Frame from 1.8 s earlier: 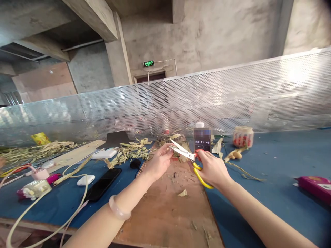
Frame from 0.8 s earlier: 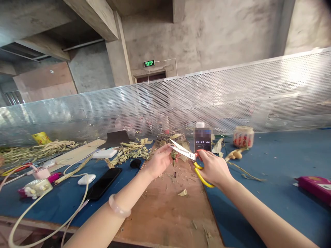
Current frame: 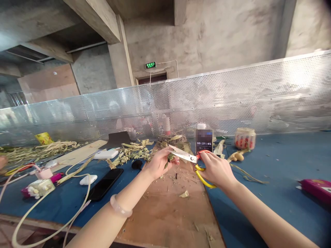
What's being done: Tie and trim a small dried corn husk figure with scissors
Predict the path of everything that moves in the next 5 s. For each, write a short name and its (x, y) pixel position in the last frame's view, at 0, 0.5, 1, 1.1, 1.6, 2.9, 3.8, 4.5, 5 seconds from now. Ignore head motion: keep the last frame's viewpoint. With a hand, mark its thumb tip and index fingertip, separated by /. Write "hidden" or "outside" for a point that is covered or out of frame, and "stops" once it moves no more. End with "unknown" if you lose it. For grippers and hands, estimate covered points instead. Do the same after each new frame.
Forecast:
small dried corn husk figure: (171, 158) (168, 157) (167, 156) (167, 156) (169, 158) (171, 150) (172, 153) stops
left hand: (171, 150)/(174, 152) (172, 151)/(177, 150) (172, 148)/(175, 155) (173, 148)/(173, 155) (175, 149)/(169, 156) (172, 152)/(173, 151) (172, 152)/(175, 155) (172, 150)/(175, 156) (173, 150)/(178, 154)

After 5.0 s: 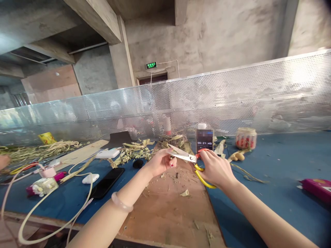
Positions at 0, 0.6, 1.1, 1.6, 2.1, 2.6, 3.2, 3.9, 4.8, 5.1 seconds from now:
scissors with red and yellow handles: (193, 159) (199, 152) (200, 162) (194, 160) (196, 158) (199, 157) (199, 150) (194, 156) stops
small dried corn husk figure: (171, 154) (171, 150) (183, 156) (184, 158) (185, 157) (182, 154) (177, 149) (173, 151) stops
left hand: (174, 149)/(178, 154) (170, 145)/(169, 153) (180, 153)/(183, 159) (183, 157)/(185, 161) (183, 156)/(184, 159) (180, 151)/(181, 154) (175, 149)/(174, 152) (176, 150)/(172, 149) stops
right hand: (197, 165)/(199, 158) (201, 159)/(205, 154) (192, 160)/(195, 162) (195, 168)/(194, 164) (197, 166)/(199, 164) (199, 165)/(202, 163) (200, 159)/(201, 152) (197, 162)/(201, 158) stops

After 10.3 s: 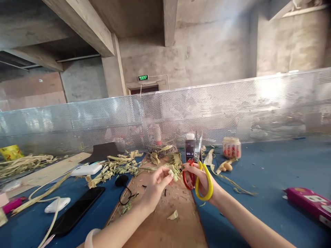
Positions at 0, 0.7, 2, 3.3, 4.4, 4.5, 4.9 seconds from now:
scissors with red and yellow handles: (199, 169) (192, 174) (189, 171) (194, 174) (193, 178) stops
small dried corn husk figure: (175, 173) (175, 173) (176, 177) (171, 177) (171, 184) (171, 184) (170, 187)
left hand: (173, 176)/(173, 176) (172, 172)/(172, 168) (174, 176)/(174, 171) (170, 173)/(173, 173) (171, 180)/(175, 177) (171, 179)/(174, 177) (172, 182)/(177, 180)
right hand: (186, 164)/(184, 170) (179, 178)/(181, 174) (180, 177)/(183, 178) (186, 175)/(192, 176) (200, 178)/(199, 174) (200, 177)/(198, 174) (201, 179)/(198, 177)

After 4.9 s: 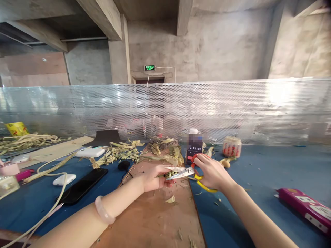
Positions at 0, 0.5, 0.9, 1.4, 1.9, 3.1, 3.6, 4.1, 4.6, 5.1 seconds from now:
scissors with red and yellow handles: (191, 171) (190, 173) (189, 174) (189, 173) (187, 172) (189, 171) (195, 160) (189, 165) stops
small dried corn husk figure: (170, 174) (168, 174) (166, 175) (165, 174) (165, 173) (164, 169) (169, 162) (168, 164) (168, 167) (169, 167)
left hand: (172, 170)/(177, 168) (172, 168)/(175, 170) (170, 170)/(174, 172) (169, 168)/(173, 171) (169, 168)/(174, 173) (166, 165)/(171, 165) (166, 159)/(170, 156) (167, 159)/(168, 158) (167, 162)/(167, 159) (168, 164)/(168, 158)
right hand: (199, 170)/(197, 169) (198, 169)/(196, 169) (197, 170)/(195, 171) (196, 170)/(196, 171) (196, 173)/(194, 171) (195, 169)/(195, 166) (201, 161)/(202, 160) (195, 165)/(195, 162) (197, 163)/(196, 161) (198, 162)/(197, 162)

